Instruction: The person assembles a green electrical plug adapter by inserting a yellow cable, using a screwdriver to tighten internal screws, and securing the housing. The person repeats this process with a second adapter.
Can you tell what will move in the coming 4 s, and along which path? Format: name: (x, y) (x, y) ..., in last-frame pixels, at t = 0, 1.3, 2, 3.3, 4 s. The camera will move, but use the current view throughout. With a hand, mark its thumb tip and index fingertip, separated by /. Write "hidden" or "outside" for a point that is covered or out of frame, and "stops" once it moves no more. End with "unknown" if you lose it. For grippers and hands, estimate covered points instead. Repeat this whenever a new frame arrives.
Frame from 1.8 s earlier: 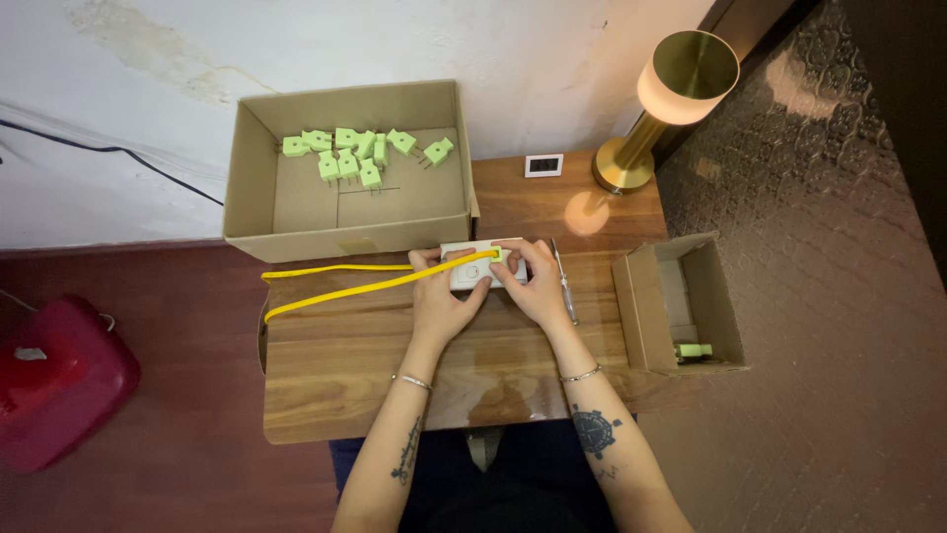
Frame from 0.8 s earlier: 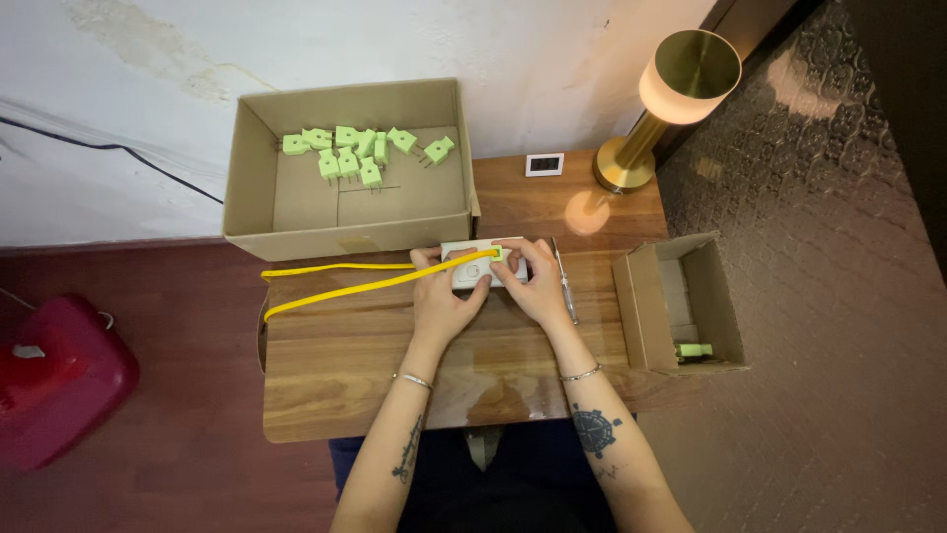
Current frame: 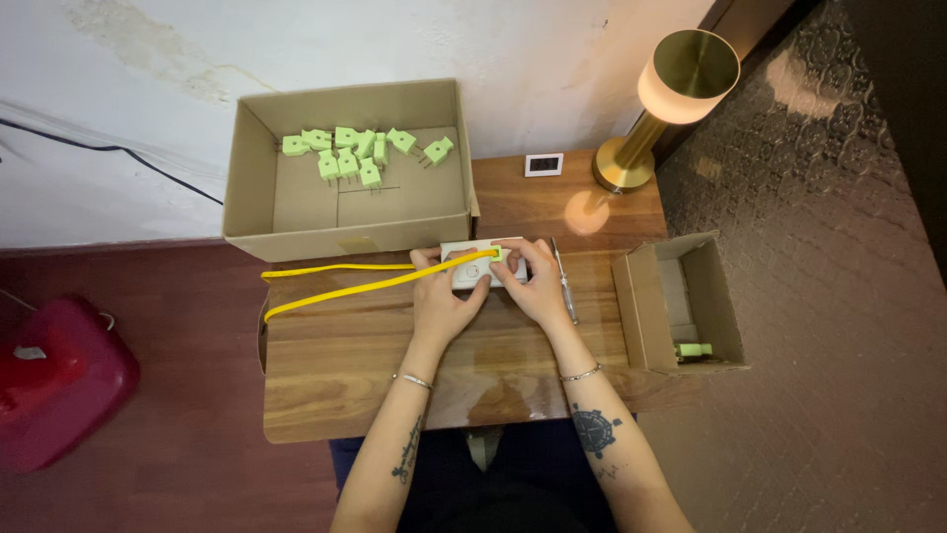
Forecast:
left hand: (490, 278)/(476, 251) (491, 281)/(478, 250) (471, 263)/(463, 242) (474, 265)/(452, 257) (480, 265)/(453, 258)

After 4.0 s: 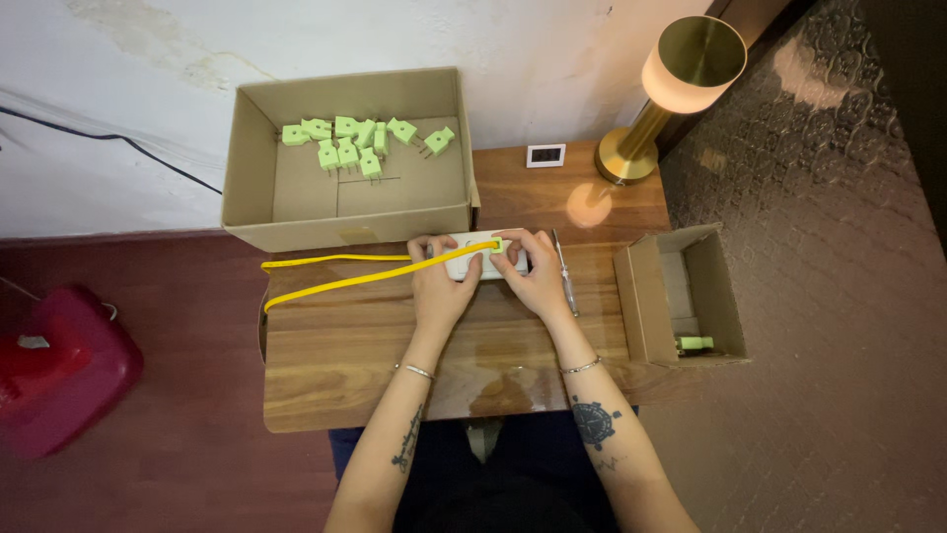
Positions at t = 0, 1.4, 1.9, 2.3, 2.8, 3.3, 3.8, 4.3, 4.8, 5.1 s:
left hand: (480, 256)/(454, 249) (494, 268)/(475, 233) stops

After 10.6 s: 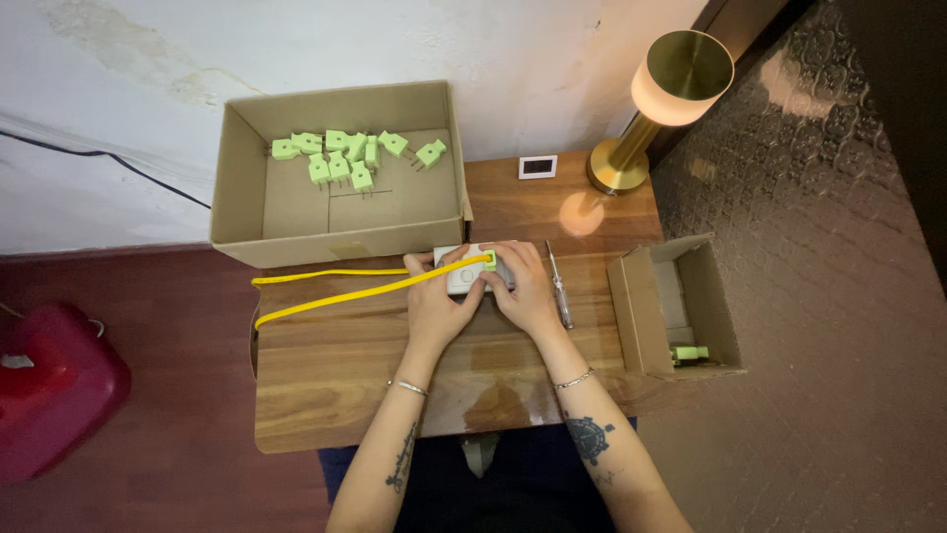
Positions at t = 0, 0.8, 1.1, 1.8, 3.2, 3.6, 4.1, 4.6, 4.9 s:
green plug adapter: (490, 261) (489, 260) (489, 262) (490, 261) (508, 302) (507, 322) stops
yellow cable: (370, 292) (371, 290) (371, 292) (372, 293) (374, 320) (373, 332) stops
left hand: (485, 284)/(468, 247) (486, 281)/(468, 246) (488, 281)/(468, 246) (488, 283)/(468, 247) (476, 329)/(457, 350) (502, 337)/(503, 312) (519, 336)/(507, 315) stops
right hand: (481, 272)/(483, 250) (479, 271)/(484, 248) (478, 272)/(484, 250) (480, 273)/(485, 250) (508, 313)/(514, 304) (512, 335)/(512, 326) (550, 306)/(557, 294) (557, 302)/(572, 304) (562, 302)/(571, 304)

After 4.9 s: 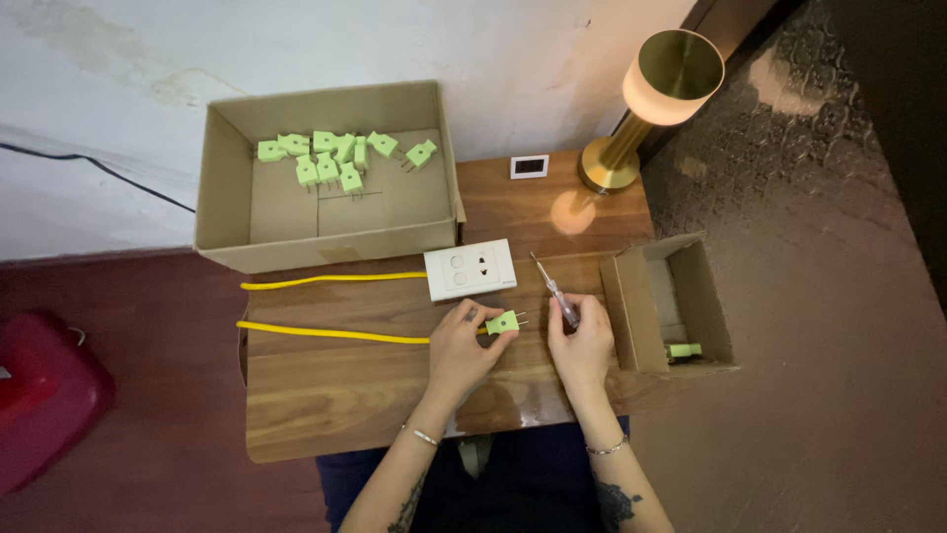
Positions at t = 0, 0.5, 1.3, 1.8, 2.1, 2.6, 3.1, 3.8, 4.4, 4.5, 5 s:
clear-handled screwdriver: (555, 290) (545, 310) (519, 306) (510, 309) (506, 313) (514, 320) (509, 310) stops
right hand: (556, 302)/(565, 304) (532, 307)/(537, 305) (503, 309)/(514, 294) (496, 311)/(500, 300) (496, 316)/(494, 307) (518, 324)/(494, 279) (497, 315)/(506, 308) (493, 320)/(499, 302) stops

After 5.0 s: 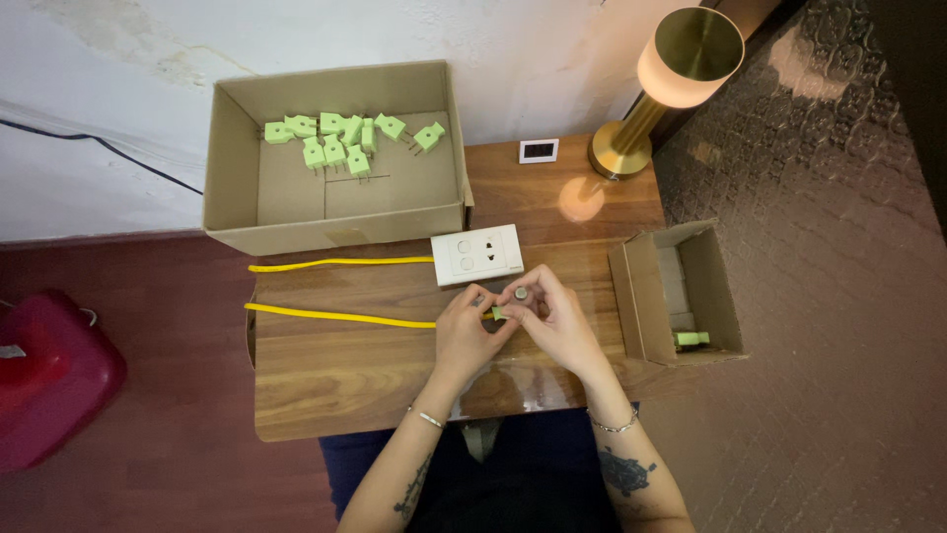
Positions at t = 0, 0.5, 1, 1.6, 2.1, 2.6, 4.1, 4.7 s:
right hand: (499, 307)/(508, 290) (504, 306)/(496, 277) (503, 306)/(503, 294) (498, 311)/(510, 294) (513, 298)/(502, 270) (516, 297)/(506, 294) (504, 305)/(505, 294) (499, 312)/(511, 292)

